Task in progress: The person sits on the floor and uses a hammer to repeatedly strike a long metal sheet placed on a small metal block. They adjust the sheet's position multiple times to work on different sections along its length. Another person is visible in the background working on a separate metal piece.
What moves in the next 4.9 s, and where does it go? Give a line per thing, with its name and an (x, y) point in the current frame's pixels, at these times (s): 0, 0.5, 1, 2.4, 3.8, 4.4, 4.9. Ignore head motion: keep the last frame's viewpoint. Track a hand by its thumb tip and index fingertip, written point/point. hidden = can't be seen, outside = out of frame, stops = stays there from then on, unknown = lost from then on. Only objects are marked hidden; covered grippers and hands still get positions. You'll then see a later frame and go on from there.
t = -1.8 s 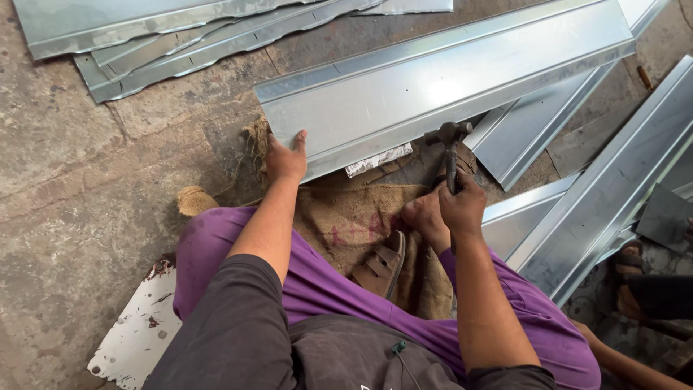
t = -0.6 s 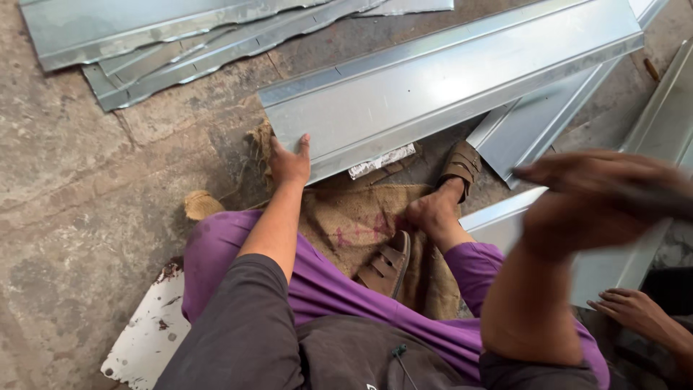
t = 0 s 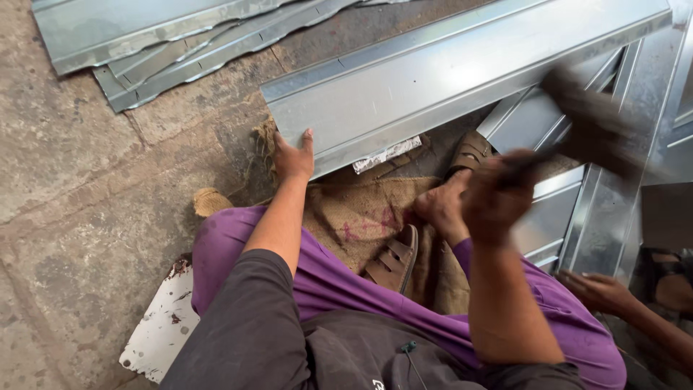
long galvanized metal sheet: (459, 71) (460, 65) (458, 66) (434, 72) (463, 73) (462, 77) (432, 100)
hammer: (558, 143) (423, 155) (404, 171) (437, 165) (391, 178) (409, 177) (435, 174)
left hand: (310, 131)/(273, 132) (310, 128)/(277, 127) (309, 126)/(273, 122) (299, 127)/(260, 127) (301, 130)/(273, 129) (296, 126)/(278, 131) (297, 157)/(292, 166)
right hand: (486, 167)/(492, 170) (416, 184)/(423, 176) (410, 193)/(415, 174) (425, 185)/(429, 176) (388, 200)/(396, 189) (408, 203)/(417, 189) (430, 201)/(430, 196)

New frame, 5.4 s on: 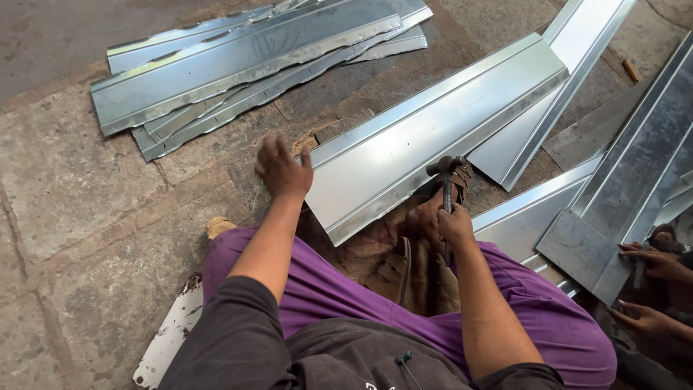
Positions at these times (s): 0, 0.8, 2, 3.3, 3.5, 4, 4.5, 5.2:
long galvanized metal sheet: (439, 130) (455, 120) stops
hammer: (447, 192) (524, 185) (531, 89) (547, 189) (386, 151) (450, 157) (538, 176) (386, 136)
left hand: (302, 147)/(277, 139) (327, 143)/(310, 163) stops
right hand: (441, 209)/(438, 211) (480, 185)/(477, 163) (459, 144)/(454, 154) (463, 159)/(449, 152) (397, 161)/(401, 162) (426, 170)/(426, 169) (441, 159)/(438, 153) (398, 168)/(404, 169)

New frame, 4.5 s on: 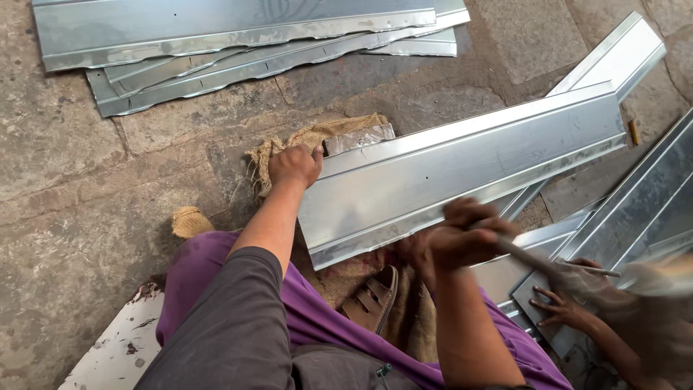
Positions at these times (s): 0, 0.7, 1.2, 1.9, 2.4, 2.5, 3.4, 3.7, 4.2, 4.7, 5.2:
long galvanized metal sheet: (466, 167) (465, 167) (464, 167) (473, 167) (473, 173) (470, 177) (473, 190) (458, 185) (451, 190) (384, 165) (403, 153)
hammer: (563, 276) (391, 159) (377, 166) (430, 156) (465, 191) (430, 184) (425, 209) (420, 268) (423, 274) (427, 271) (425, 232)
left hand: (318, 149)/(301, 161) (318, 145)/(301, 160) (318, 144)/(304, 160) (319, 143)/(305, 155) (318, 146)/(303, 158) (318, 147)/(303, 158) (328, 142)/(305, 147) (325, 127)/(302, 131) (307, 173)/(290, 175) (179, 122)/(171, 136) (187, 142)/(180, 155)
right hand: (459, 220)/(456, 209) (396, 198)/(401, 200) (377, 202)/(385, 198) (405, 200)/(411, 204) (426, 203)/(431, 204) (417, 207)/(424, 206) (414, 237)/(415, 241) (413, 285)/(414, 294) (413, 286)/(411, 298) (413, 280)/(414, 291) (410, 261)/(416, 258)

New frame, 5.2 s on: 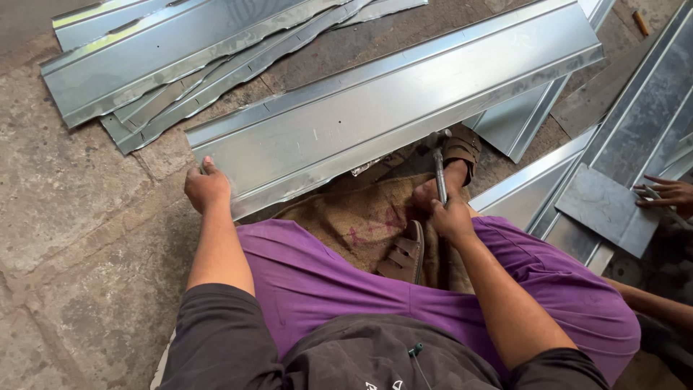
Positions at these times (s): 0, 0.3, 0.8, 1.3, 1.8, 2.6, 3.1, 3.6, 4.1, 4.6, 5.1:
long galvanized metal sheet: (395, 103) (387, 98) (379, 98) (382, 96) (381, 96) (379, 105) (369, 100) (374, 102) (369, 107) (363, 105) (361, 104)
hammer: (440, 169) (435, 157) (628, 182) (386, 175) (591, 240) (392, 164) (389, 161) (389, 165) (391, 159) stops
left hand: (206, 159)/(204, 172) (203, 162)/(196, 177) (280, 182)/(260, 150) (293, 192)/(282, 152) (297, 195)/(281, 145) (304, 193)/(287, 145) (298, 194)/(281, 146) (298, 194)/(281, 147) (303, 194)/(285, 146) stops
right hand: (434, 199)/(440, 196) (435, 191)/(441, 187) (547, 181)/(553, 172) (398, 200)/(401, 193) (500, 195)/(492, 184) (404, 201)/(410, 187) (396, 198)/(405, 186) (392, 199)/(401, 187) (400, 197)/(410, 182) (400, 196)/(409, 183) (394, 198)/(406, 185)

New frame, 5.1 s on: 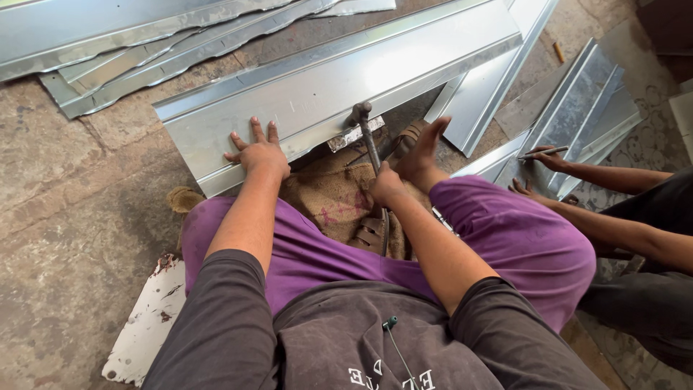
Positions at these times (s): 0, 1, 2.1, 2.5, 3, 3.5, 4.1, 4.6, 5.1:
long galvanized metal sheet: (346, 85) (351, 74) (349, 73) (355, 75) (356, 81) (355, 70) (348, 78) stops
hammer: (369, 141) (366, 135) (368, 145) (558, 145) (398, 100) (365, 142) (372, 139) (361, 146) (361, 135)
left hand: (284, 170)/(271, 121) (263, 163)/(266, 119) (271, 163)/(270, 120) (265, 159)/(269, 117) (261, 159)/(267, 117) (262, 158)/(266, 115) (253, 155)/(262, 116) stops
right hand: (373, 181)/(384, 170) (376, 171)/(383, 161) (375, 170)/(384, 155) (476, 128)/(470, 132) (400, 139)/(403, 139) (371, 173)/(377, 165) stops

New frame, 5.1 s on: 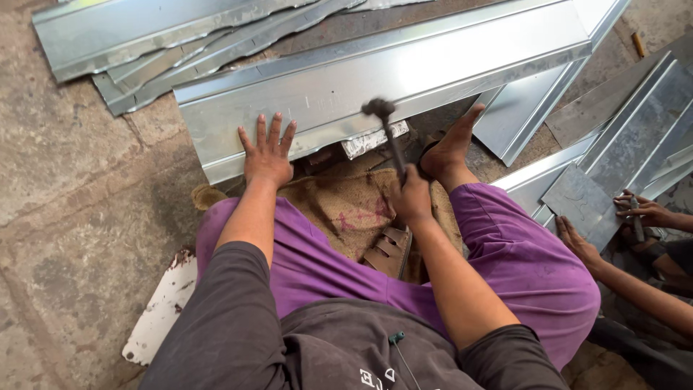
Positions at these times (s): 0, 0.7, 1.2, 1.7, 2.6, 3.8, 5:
long galvanized metal sheet: (384, 78) (392, 82) (398, 82) (374, 92) (346, 98) (323, 103) (340, 99)
hammer: (392, 143) (438, 144) (388, 160) (412, 140) (409, 138) (411, 144) (431, 157)
left hand: (282, 160)/(294, 121) (287, 162)/(294, 124) (285, 161)/(293, 124) (233, 174)/(252, 132) (275, 146)/(302, 121) (282, 162)/(296, 121) (303, 145)/(318, 118)
right hand: (397, 179)/(404, 173) (412, 172)/(418, 168) (398, 190)/(406, 176) (411, 175)/(421, 168) (408, 176)/(416, 171) (417, 181)/(420, 174) (406, 175)/(412, 164)

